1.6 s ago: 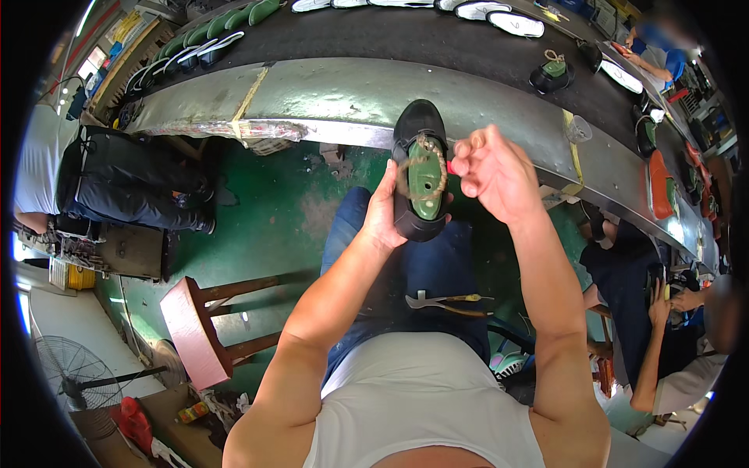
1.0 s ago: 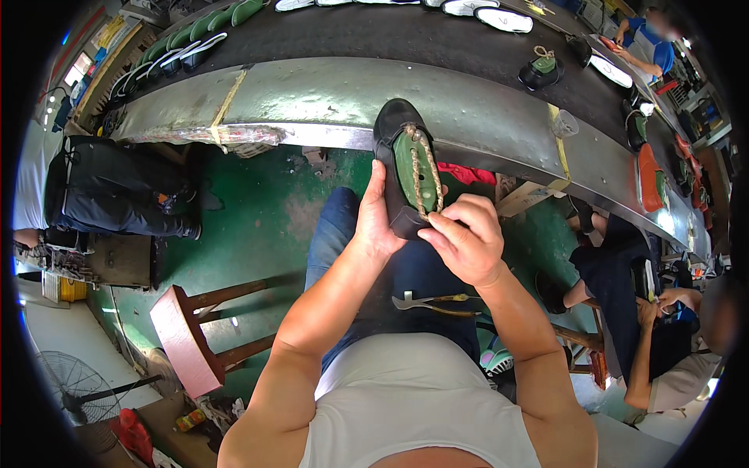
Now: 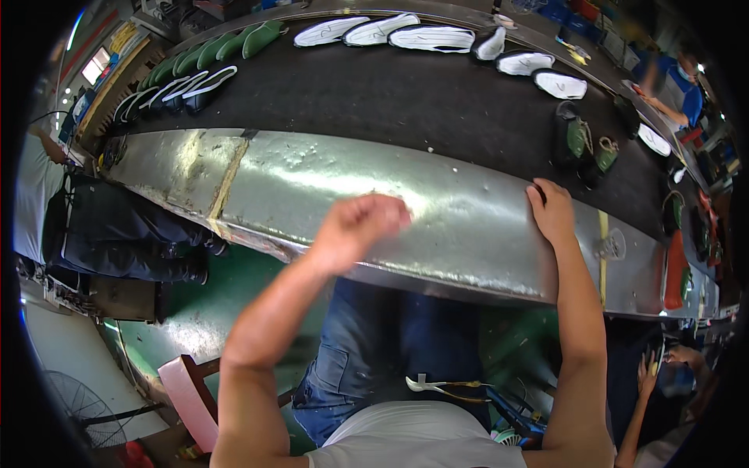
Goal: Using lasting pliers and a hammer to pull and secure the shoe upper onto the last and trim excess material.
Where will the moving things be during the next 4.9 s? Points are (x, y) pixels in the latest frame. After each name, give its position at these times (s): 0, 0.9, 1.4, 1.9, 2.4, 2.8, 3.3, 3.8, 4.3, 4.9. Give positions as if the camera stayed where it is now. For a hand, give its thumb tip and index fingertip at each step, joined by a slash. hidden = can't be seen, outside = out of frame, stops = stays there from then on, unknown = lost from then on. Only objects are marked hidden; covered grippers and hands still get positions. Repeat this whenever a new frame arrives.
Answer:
black shoe on green last: (379, 30) (368, 37) (364, 42) (342, 69) (324, 191) (328, 254) (376, 426) (404, 422) (429, 416) (450, 410)
black shoe on green last: hidden hidden (344, 29) (310, 65) (278, 141) (272, 173) stops
metal lasting pliers: (444, 386) (444, 386) (444, 386) (444, 386) (444, 386) (428, 382) (434, 362) (406, 345) (418, 347) hidden
left hand: (393, 209)/(400, 201) (345, 43)/(322, 34) (343, 53)/(323, 43) (313, 88)/(283, 100) (317, 206)/(294, 147) (357, 171)/(346, 148) (380, 360)/(376, 325) (379, 351)/(380, 323) (399, 342)/(400, 318) (403, 361)/(406, 338)
right hand: (529, 189)/(535, 180) (538, 209)/(543, 201) (534, 204)/(540, 202) (518, 196)/(528, 186) (444, 378)/(453, 366) (450, 416)/(448, 392) (430, 412)/(424, 398) (417, 387)/(421, 376) (442, 404)/(444, 395) (436, 372)/(434, 353)

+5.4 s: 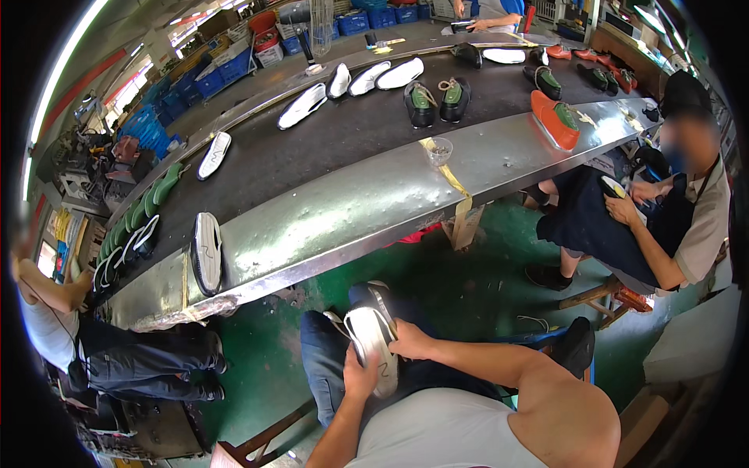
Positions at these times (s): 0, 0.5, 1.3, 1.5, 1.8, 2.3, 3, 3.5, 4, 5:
black shoe on green last: (371, 346) (382, 344) (391, 340) (386, 340) (390, 336) (387, 337) (376, 361) (388, 354) (386, 349) (383, 349)
metal lasting pliers: hidden hidden (422, 354) (418, 337) (431, 337) (413, 320) (429, 326) (413, 350) stops
left hand: (372, 352)/(356, 342) (370, 369)/(367, 343) (363, 349)/(368, 346) (370, 352)/(363, 339) (386, 357)/(379, 334) (393, 375)/(367, 346) (377, 335)/(367, 325) (370, 369)/(375, 369) (380, 361)/(365, 346) (382, 363)/(370, 335)
right hand: (390, 344)/(390, 331) (402, 347)/(400, 341) (424, 364)/(416, 353) (416, 348)/(407, 335) (429, 350)/(428, 341) (409, 333)/(417, 327) (436, 346)/(434, 337) (423, 360)/(424, 350) (419, 366)/(418, 355) (410, 364)/(411, 367)

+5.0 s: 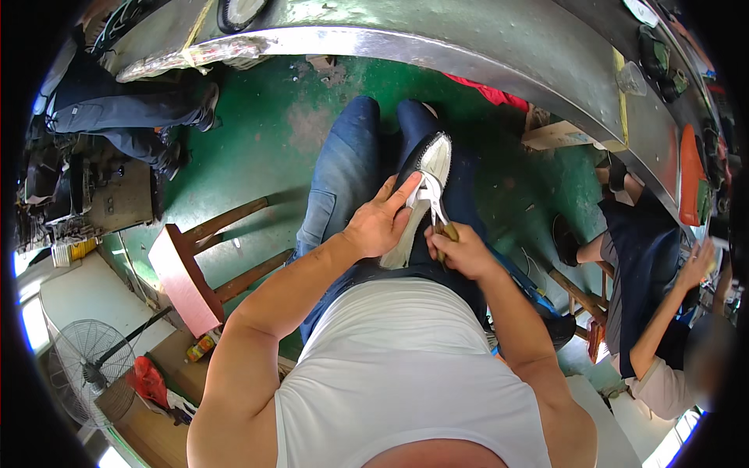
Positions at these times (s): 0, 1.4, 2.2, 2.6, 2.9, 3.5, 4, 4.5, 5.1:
black shoe on green last: (419, 199) (415, 194) (425, 90) (431, 71) (434, 71) (459, 77) (458, 55) outside outside
black shoe on green last: (242, 13) (242, 13) (242, 13) (242, 13) (242, 13) (242, 13) (242, 13) (242, 13) (285, 40)
metal lasting pliers: (440, 218) (452, 197) (443, 246) stops
left hand: (406, 214)/(416, 174) (396, 230)/(384, 184) (375, 78)/(440, 87) (385, 36)/(452, 44) (387, 42)/(455, 49) (488, 77)/(505, 58) (422, 16)/outside (268, 5)/outside (270, 125)/(267, 95)
right hand: (435, 237)/(430, 238) (458, 219)/(458, 227) (441, 210)/(470, 152) (441, 159)/(492, 75) (445, 161)/(466, 130) (448, 148)/(524, 63) (503, 89)/(517, 50) outside (445, 214)/(452, 196)

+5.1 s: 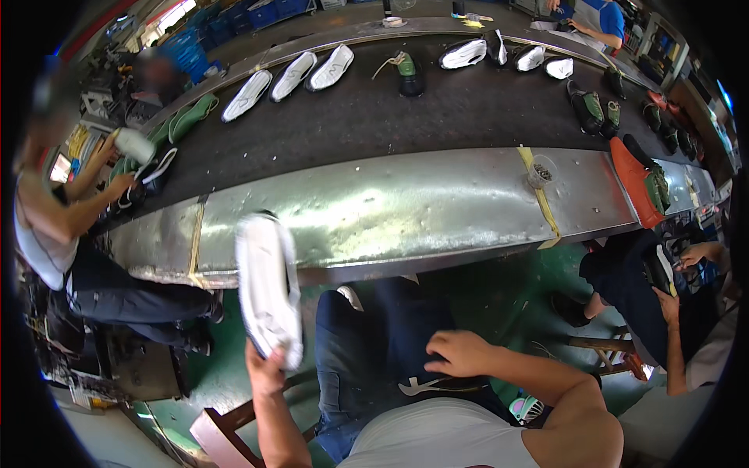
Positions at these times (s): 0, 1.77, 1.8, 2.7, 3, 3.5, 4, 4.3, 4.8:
black shoe on green last: (268, 288) (380, 365) (381, 365) (410, 381) (408, 382) (398, 351) (391, 344) (384, 330) (401, 364)
metal lasting pliers: (435, 385) (400, 341) (400, 340) hidden hidden (447, 413) (447, 413) (447, 413) (441, 412)
left hand: (279, 347)/(269, 321) (363, 341)/(359, 312) (366, 337)/(358, 309) (422, 408)/(382, 357) (383, 377)/(381, 346) (403, 369)/(371, 321) (398, 351)/(369, 313) (396, 347)/(367, 309) (404, 361)/(387, 337)
right hand: (431, 368)/(432, 352) (408, 349)/(407, 339) (408, 350)/(407, 339) (426, 357)/(405, 370) (430, 367)/(413, 374) (417, 340)/(413, 365) (401, 364)/(381, 320) (392, 356)/(387, 306) (470, 408)/(457, 394)

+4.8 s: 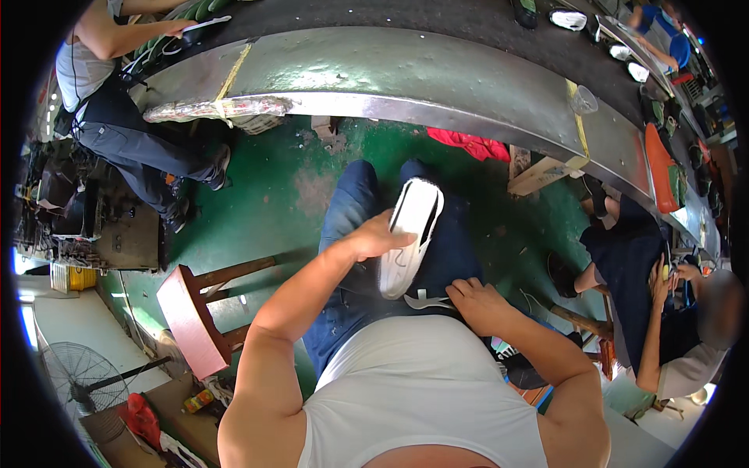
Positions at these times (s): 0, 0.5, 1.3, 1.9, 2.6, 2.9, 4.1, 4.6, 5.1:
metal lasting pliers: (438, 302) (449, 261) (435, 227) (434, 208) (481, 232) (453, 254) (425, 241) (463, 232) (454, 231)
left hand: (413, 234)/(400, 210) (395, 256)/(406, 219) (394, 226)/(394, 214) (407, 257)/(391, 220) (440, 175)/(426, 164) (395, 249)/(398, 239) (399, 213)/(406, 211) (427, 218)/(414, 208) (429, 224)/(408, 211)
right hand: (462, 314)/(454, 292) (472, 288)/(463, 270) (452, 249)/(452, 225) (445, 230)/(451, 232) (476, 253)/(473, 251) (462, 277)/(467, 275) (430, 262)/(437, 260) (462, 243)/(459, 256) (459, 249)/(467, 259)

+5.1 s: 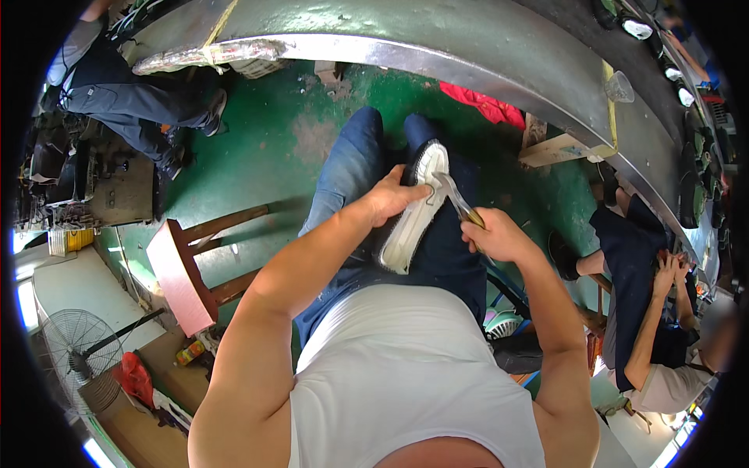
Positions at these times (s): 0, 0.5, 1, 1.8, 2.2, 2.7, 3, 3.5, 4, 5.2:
black shoe on green last: (413, 208) (416, 209) (425, 204) (409, 179) (430, 91) (431, 90) (429, 92) (426, 88) (427, 86) outside
metal lasting pliers: (459, 201) (434, 246) (434, 267) (464, 227) (438, 250) stops
left hand: (431, 188)/(410, 170) (430, 194)/(409, 170) (414, 240)/(395, 184) (394, 168)/(408, 159) (387, 68)/(452, 80) (392, 72)/(456, 84) (390, 77)/(451, 86) (400, 97)/(399, 78) (415, 148)/(408, 80) outside
right hand: (461, 222)/(469, 232) (450, 265)/(455, 257) (466, 279)/(465, 273) (462, 246)/(464, 252) (463, 226)/(473, 201) (451, 177)/(460, 158) (449, 183)/(452, 165) (409, 174)/(438, 123) (416, 177)/(461, 121) outside

